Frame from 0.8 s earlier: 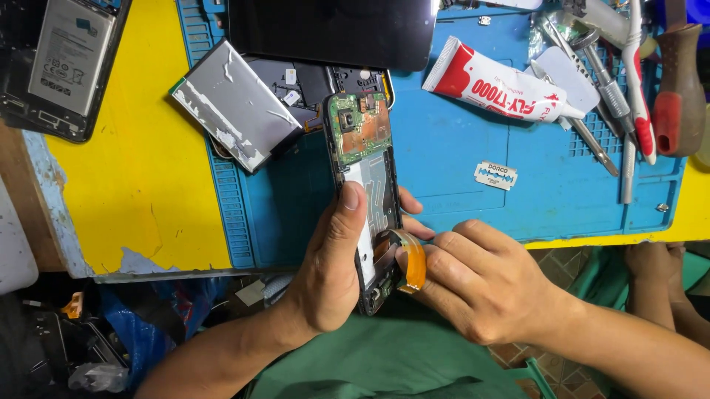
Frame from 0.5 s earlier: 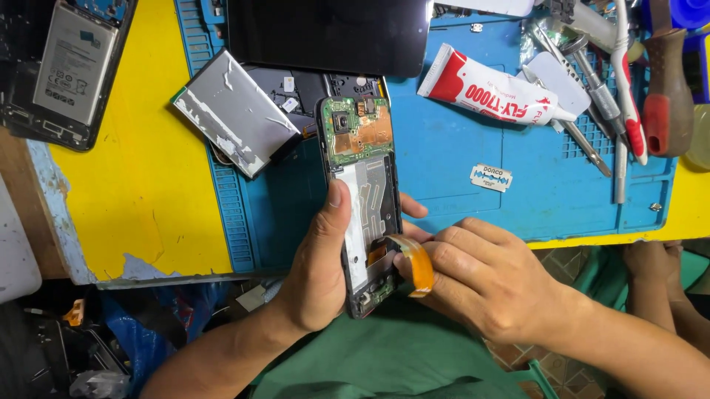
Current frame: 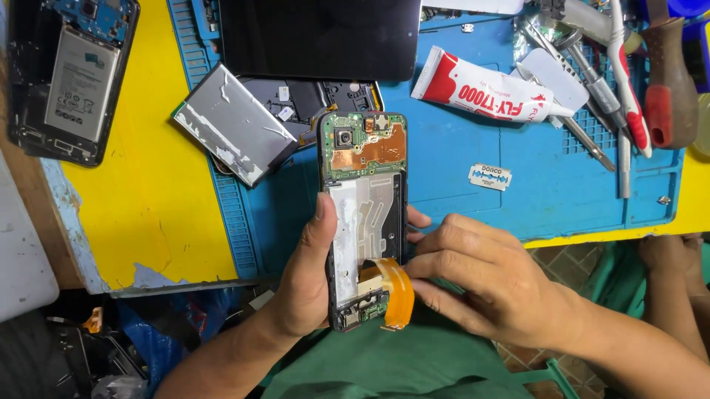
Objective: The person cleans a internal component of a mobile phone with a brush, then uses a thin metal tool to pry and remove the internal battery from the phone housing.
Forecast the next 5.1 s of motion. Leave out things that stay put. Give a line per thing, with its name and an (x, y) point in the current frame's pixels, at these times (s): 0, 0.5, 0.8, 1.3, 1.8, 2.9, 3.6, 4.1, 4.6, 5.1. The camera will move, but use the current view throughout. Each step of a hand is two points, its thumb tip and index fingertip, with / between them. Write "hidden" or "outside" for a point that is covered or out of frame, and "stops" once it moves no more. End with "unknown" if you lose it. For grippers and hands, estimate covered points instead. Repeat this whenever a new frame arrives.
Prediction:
opened black smartphone with orange flex cable: (364, 219) (355, 220) (423, 301) (432, 370) (376, 300) (366, 319) (374, 311) (391, 337) stops
thin metal pry tool: (578, 129) (578, 129) (578, 129) (578, 129) (542, 146) outside outside outside (537, 363) (515, 374)
left hand: (319, 202)/(411, 214) (292, 195)/(416, 204) (305, 299)/(349, 315) outside/(477, 277) (342, 264)/(430, 249) (343, 276)/(413, 287) (348, 268)/(419, 283) (396, 276)/(458, 298) (399, 292)/(457, 303) (396, 294)/(456, 315)
right hand: (408, 290)/(406, 271) (421, 302)/(414, 289) (494, 342)/(472, 325) (499, 371)/(517, 326) (551, 161)/(567, 159) outside outside outside (448, 338)/(490, 341) (441, 341)/(477, 352)

